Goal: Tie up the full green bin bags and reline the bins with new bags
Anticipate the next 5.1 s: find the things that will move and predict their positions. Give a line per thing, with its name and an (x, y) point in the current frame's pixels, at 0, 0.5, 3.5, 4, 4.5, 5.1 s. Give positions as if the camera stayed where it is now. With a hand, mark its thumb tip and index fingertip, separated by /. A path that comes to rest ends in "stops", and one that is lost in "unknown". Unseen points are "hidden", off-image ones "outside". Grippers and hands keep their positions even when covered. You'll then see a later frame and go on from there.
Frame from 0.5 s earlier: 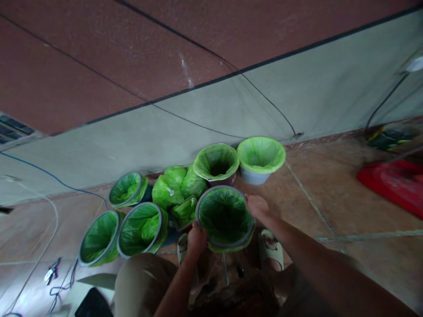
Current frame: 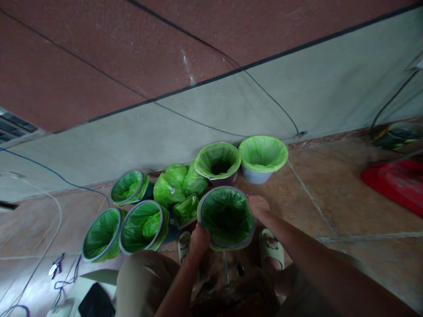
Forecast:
grey plastic bin rim ring: (226, 217) (226, 217) (229, 218) (227, 225) stops
left hand: (205, 229)/(202, 227) (206, 231)/(202, 227) (200, 217)/(200, 216) (200, 226)/(202, 222) (200, 228)/(202, 225) (197, 225)/(197, 220)
right hand: (248, 200)/(247, 203) (249, 202)/(248, 204) (245, 198)/(250, 197) (252, 234)/(257, 240) (210, 229)/(207, 227) (212, 230)/(210, 230)

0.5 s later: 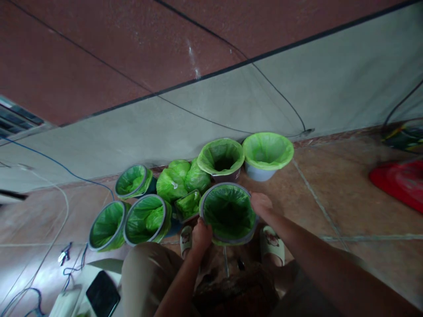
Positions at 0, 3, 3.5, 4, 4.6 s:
grey plastic bin rim ring: (228, 213) (231, 214) (229, 220) stops
left hand: (208, 226)/(204, 221) (203, 212)/(202, 211) (202, 220)/(204, 217) (203, 223)/(204, 220) (200, 220)/(200, 215)
right hand: (252, 198)/(251, 201) (247, 195)/(253, 194) (254, 230)/(258, 236) (212, 224)/(209, 222) (214, 225)/(212, 225)

